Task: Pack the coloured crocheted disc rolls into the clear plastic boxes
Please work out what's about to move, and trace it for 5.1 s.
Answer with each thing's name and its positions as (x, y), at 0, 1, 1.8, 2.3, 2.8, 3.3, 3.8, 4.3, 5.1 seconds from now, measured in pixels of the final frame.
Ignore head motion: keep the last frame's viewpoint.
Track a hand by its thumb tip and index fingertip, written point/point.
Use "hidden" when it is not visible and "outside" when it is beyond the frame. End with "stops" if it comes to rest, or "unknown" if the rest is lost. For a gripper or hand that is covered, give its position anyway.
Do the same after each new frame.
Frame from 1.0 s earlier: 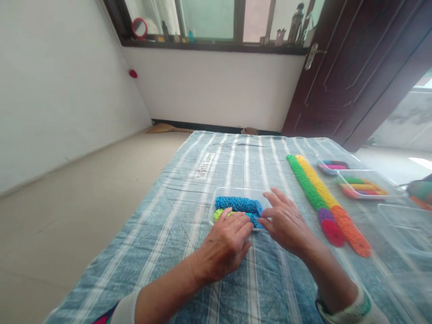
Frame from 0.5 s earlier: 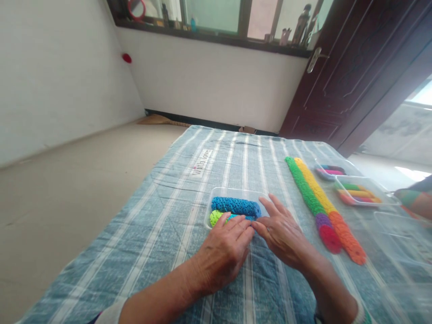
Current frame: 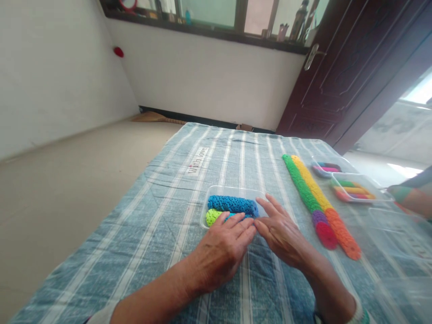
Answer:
blue and lime green crocheted disc roll: (232, 208) (232, 207) (232, 206) (232, 207) (233, 207) (233, 206) (233, 206) (232, 207) (241, 212)
left hand: (247, 244)/(257, 231) (246, 241)/(255, 236) (248, 234)/(257, 228) (250, 238)/(258, 233) (251, 238)/(259, 233) (252, 238)/(259, 232) (252, 237)/(259, 232) (250, 238)/(258, 232) (236, 232)/(245, 209)
right hand: (257, 223)/(255, 234) (261, 212)/(257, 217) (261, 212)/(251, 209) (261, 213)/(252, 213) (262, 214)/(252, 212) (259, 215)/(254, 215) (258, 213)/(249, 209) (259, 210)/(252, 203) (260, 217)/(256, 224)

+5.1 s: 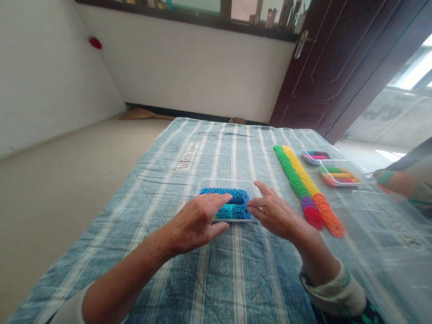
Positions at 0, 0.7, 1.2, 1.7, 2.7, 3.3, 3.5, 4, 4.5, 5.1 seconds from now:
left hand: (227, 222)/(234, 200) (226, 228)/(238, 209) (218, 232)/(224, 200) (212, 225)/(219, 199) (211, 199)/(215, 191) (218, 200)/(220, 190) (217, 199)/(220, 190) (220, 198)/(224, 189) (241, 199)/(241, 192) (232, 197)/(232, 192)
right hand: (250, 207)/(247, 213) (248, 210)/(248, 218) (249, 200)/(245, 196) (250, 201)/(246, 199) (249, 204)/(246, 201) (248, 204)/(245, 202) (249, 204)/(245, 202) (249, 205)/(245, 201) (252, 200)/(248, 198) (253, 200)/(249, 196)

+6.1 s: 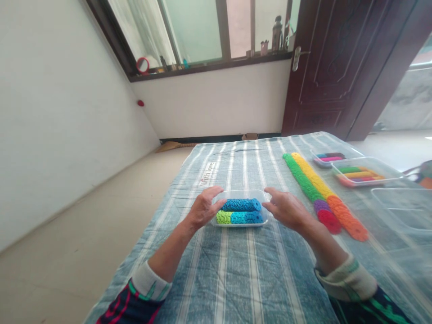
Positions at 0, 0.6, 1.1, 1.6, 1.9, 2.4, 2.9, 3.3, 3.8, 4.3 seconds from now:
right hand: (265, 203)/(264, 192) (259, 204)/(257, 199) (257, 200)/(257, 198) (256, 201)/(257, 200) (256, 200)/(257, 204) (258, 198)/(257, 203) (256, 199)/(257, 198) (255, 201)/(260, 213) (255, 201)/(258, 210) (254, 201)/(257, 206)

